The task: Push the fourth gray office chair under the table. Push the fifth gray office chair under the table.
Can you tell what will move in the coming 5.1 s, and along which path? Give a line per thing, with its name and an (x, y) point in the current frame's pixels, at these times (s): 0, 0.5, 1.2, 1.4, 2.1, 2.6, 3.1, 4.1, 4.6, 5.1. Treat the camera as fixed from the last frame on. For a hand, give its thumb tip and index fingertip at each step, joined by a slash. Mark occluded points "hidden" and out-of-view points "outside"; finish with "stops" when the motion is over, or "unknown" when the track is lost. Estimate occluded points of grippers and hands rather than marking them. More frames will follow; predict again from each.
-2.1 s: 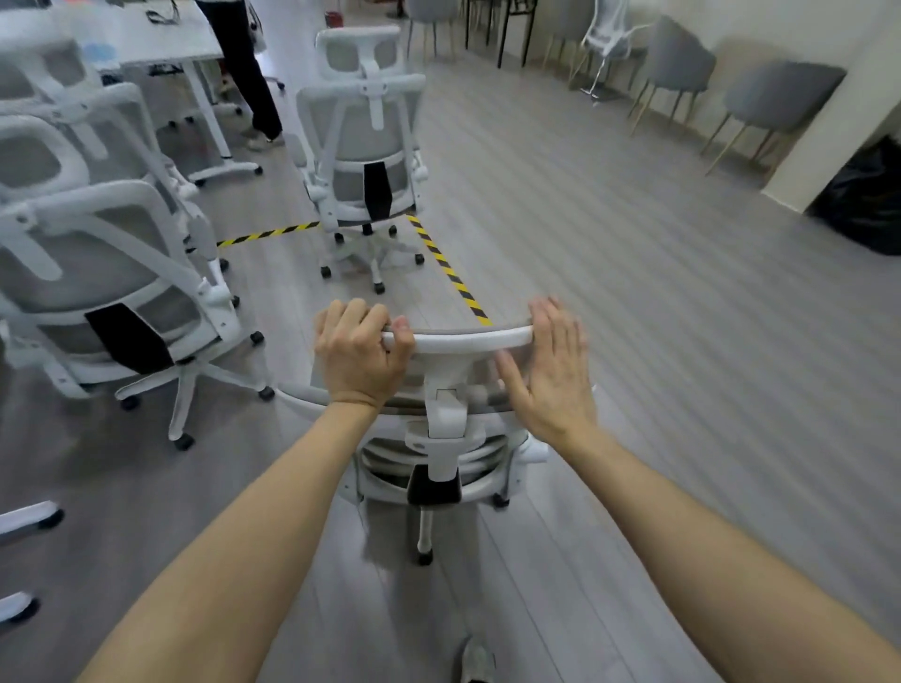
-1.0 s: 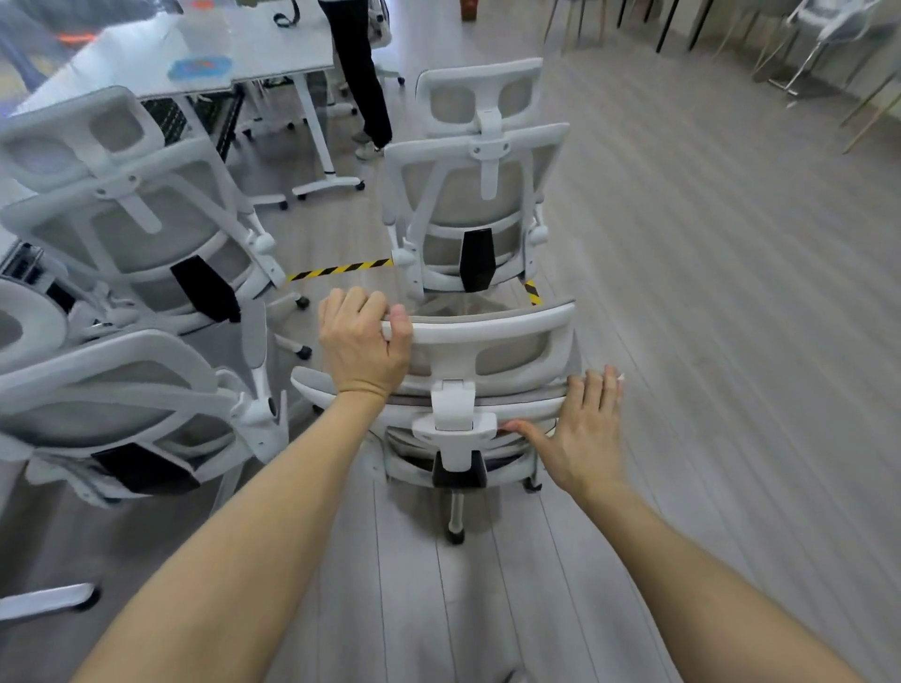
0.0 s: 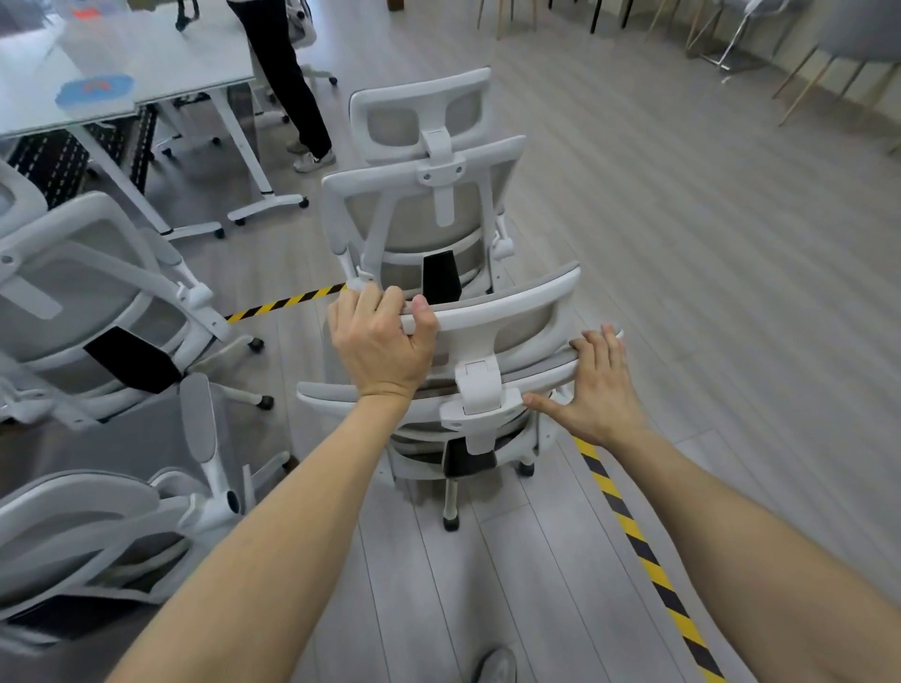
gray mesh office chair with white frame: (465, 401) (466, 397) (466, 456) stops
left hand: (401, 290)/(397, 318) (404, 285)/(400, 319) (789, 559)/(764, 519) outside unknown
right hand: (524, 392)/(576, 342) (527, 388)/(578, 338) outside outside unknown

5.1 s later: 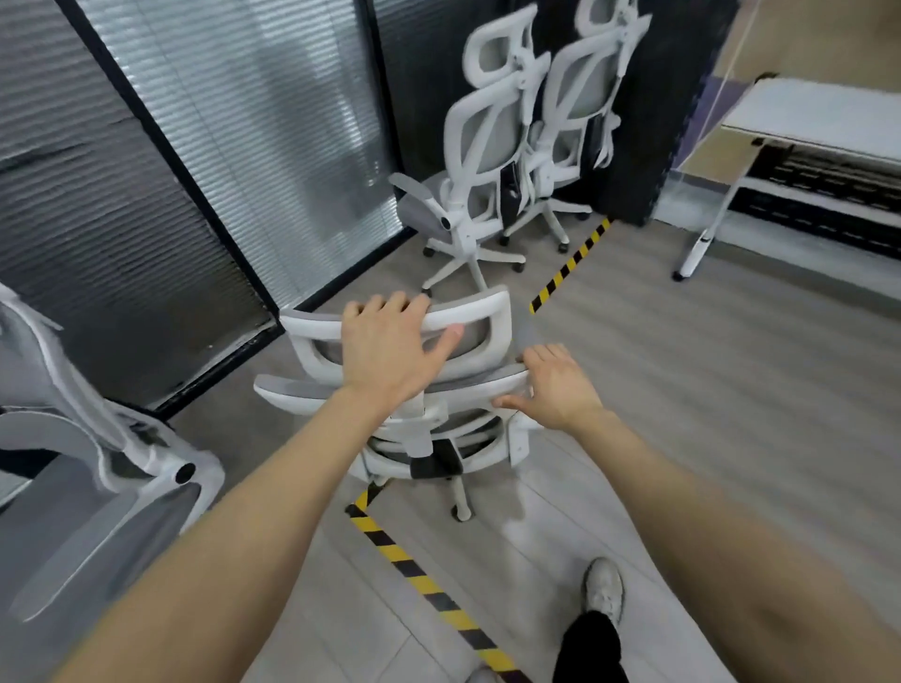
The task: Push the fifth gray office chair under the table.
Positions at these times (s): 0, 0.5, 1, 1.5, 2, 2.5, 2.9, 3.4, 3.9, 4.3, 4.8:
gray mesh office chair with white frame: (420, 406) (492, 457) (590, 468) (736, 424) outside outside outside outside outside outside outside
left hand: (453, 324)/(414, 320) (561, 382)/(515, 359) (668, 396)/(612, 366) (848, 375)/(783, 334) outside outside outside outside outside outside outside
right hand: (491, 400)/(522, 369) (567, 485)/(622, 466) (639, 508)/(699, 501) (764, 478)/(830, 508) outside outside outside outside outside outside outside

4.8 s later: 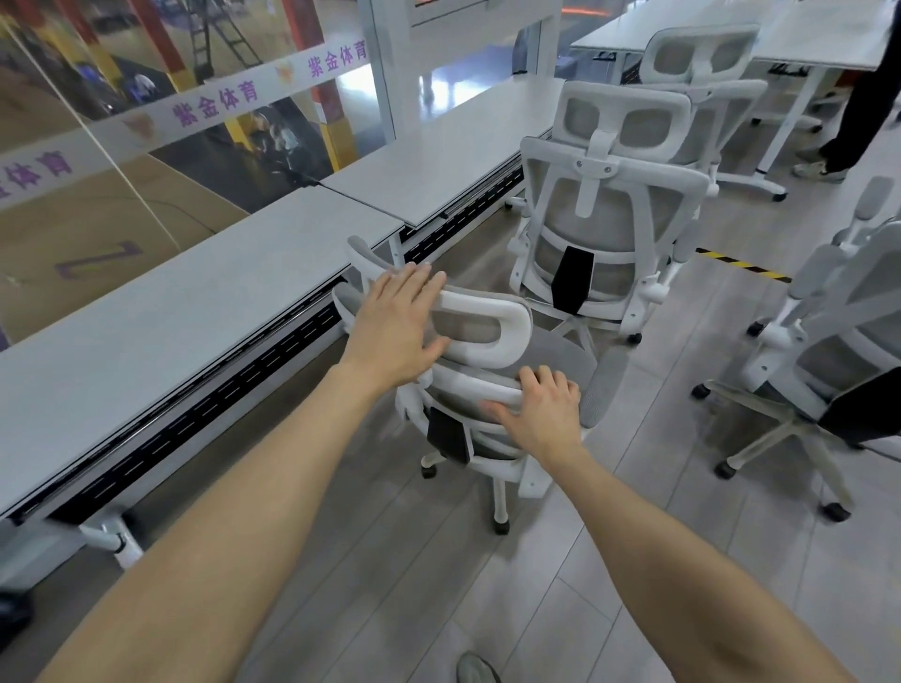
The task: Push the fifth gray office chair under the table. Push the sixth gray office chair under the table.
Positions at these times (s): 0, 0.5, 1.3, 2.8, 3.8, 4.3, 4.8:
left hand: (448, 336)/(436, 275) (286, 529)/(268, 501) unknown
right hand: (486, 398)/(522, 386) (412, 483)/(422, 453) outside unknown

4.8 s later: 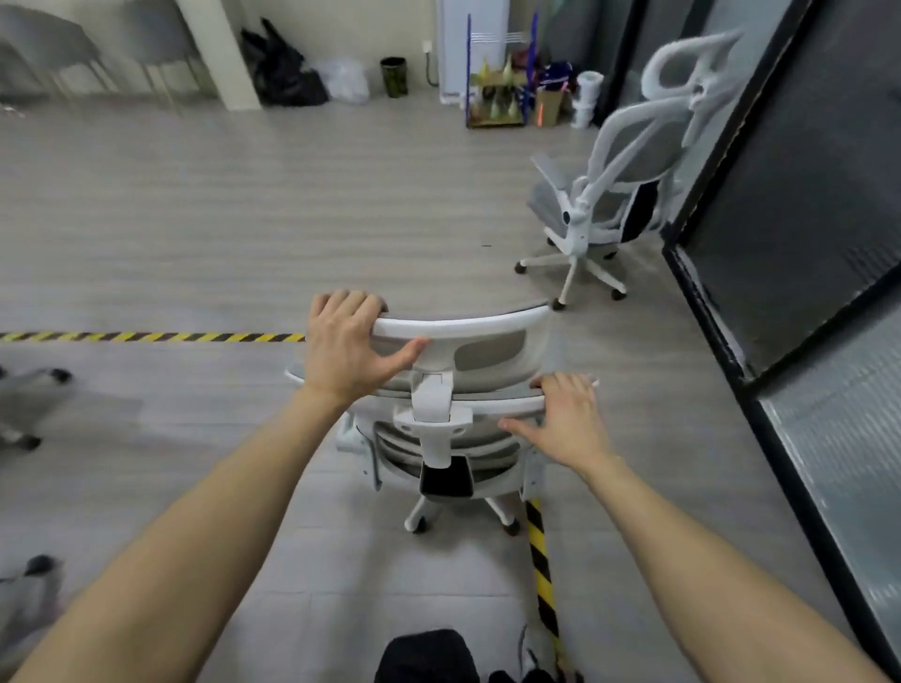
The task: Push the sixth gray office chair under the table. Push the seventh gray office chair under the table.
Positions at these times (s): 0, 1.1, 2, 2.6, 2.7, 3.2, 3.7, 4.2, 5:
gray mesh office chair with white frame: (439, 415) (272, 425) (159, 337) (96, 317) (84, 316) (23, 310) (3, 313) (3, 316) (8, 320)
left hand: (420, 331)/(376, 324) (186, 349)/(126, 377) (56, 246)/(8, 272) outside outside outside outside outside (113, 169)/(102, 170)
right hand: (496, 420)/(534, 391) (317, 373)/(329, 338) (173, 270)/(183, 246) (94, 239)/(103, 224) (80, 238)/(87, 221) (6, 226)/(12, 211) outside outside (165, 174)/(173, 170)

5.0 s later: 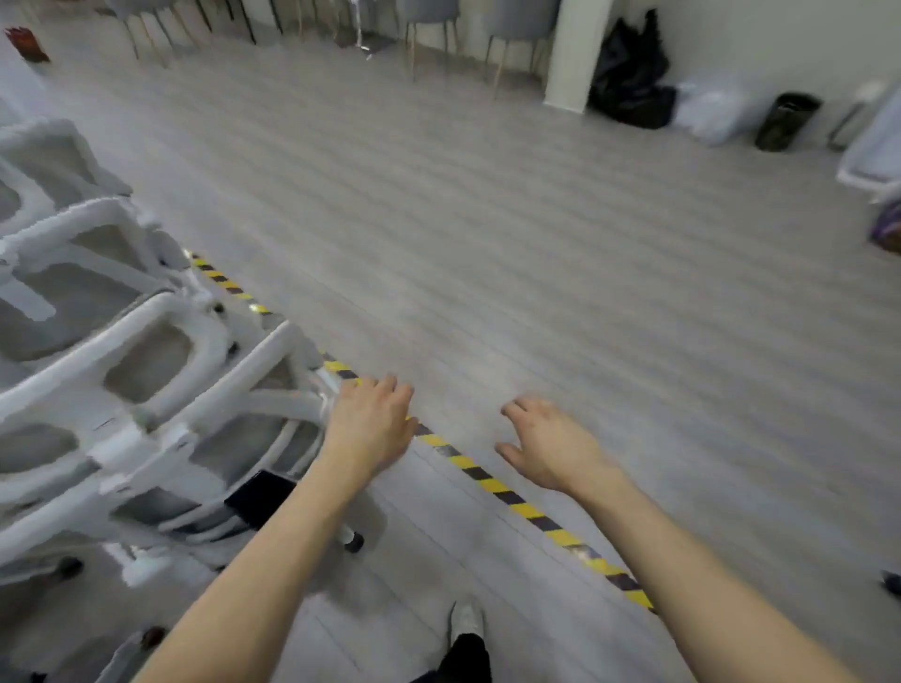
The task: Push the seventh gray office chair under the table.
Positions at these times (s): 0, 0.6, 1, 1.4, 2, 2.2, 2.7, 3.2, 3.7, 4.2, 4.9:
left hand: (422, 411)/(406, 393) outside outside unknown
right hand: (494, 439)/(507, 414) outside outside unknown

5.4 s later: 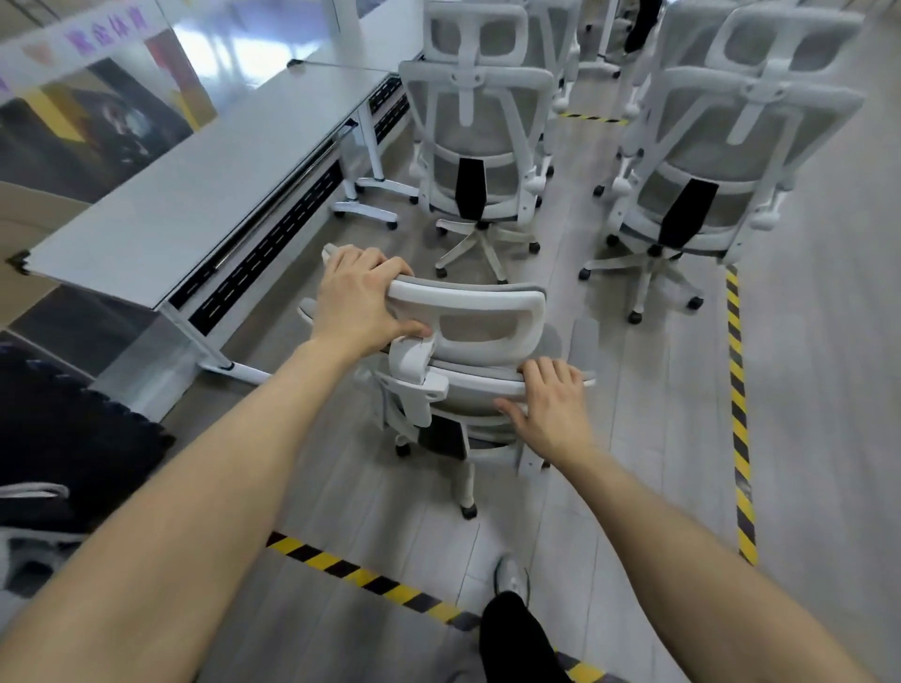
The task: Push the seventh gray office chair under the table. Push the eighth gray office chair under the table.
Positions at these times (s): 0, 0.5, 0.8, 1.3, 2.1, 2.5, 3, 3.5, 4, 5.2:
gray mesh office chair with white frame: (450, 391) (450, 290) (442, 254) (416, 218) (393, 202) (420, 276) stops
gray mesh office chair with white frame: (35, 556) (35, 556) (35, 556) (35, 556) (35, 556) (35, 556) (35, 556) outside outside outside
left hand: (434, 333)/(408, 284) (420, 243)/(391, 208) (412, 213)/(386, 175) (399, 174)/(373, 141) (370, 157)/(362, 112) (261, 286)/(249, 281) outside outside outside outside
right hand: (498, 397)/(525, 380) (475, 304)/(497, 298) (466, 265)/(486, 260) (446, 231)/(465, 221) (444, 217)/(454, 203) (338, 264)/(340, 254) (98, 394)/(103, 384) (1, 439)/(19, 426) (18, 454)/(31, 442) outside/(272, 602)

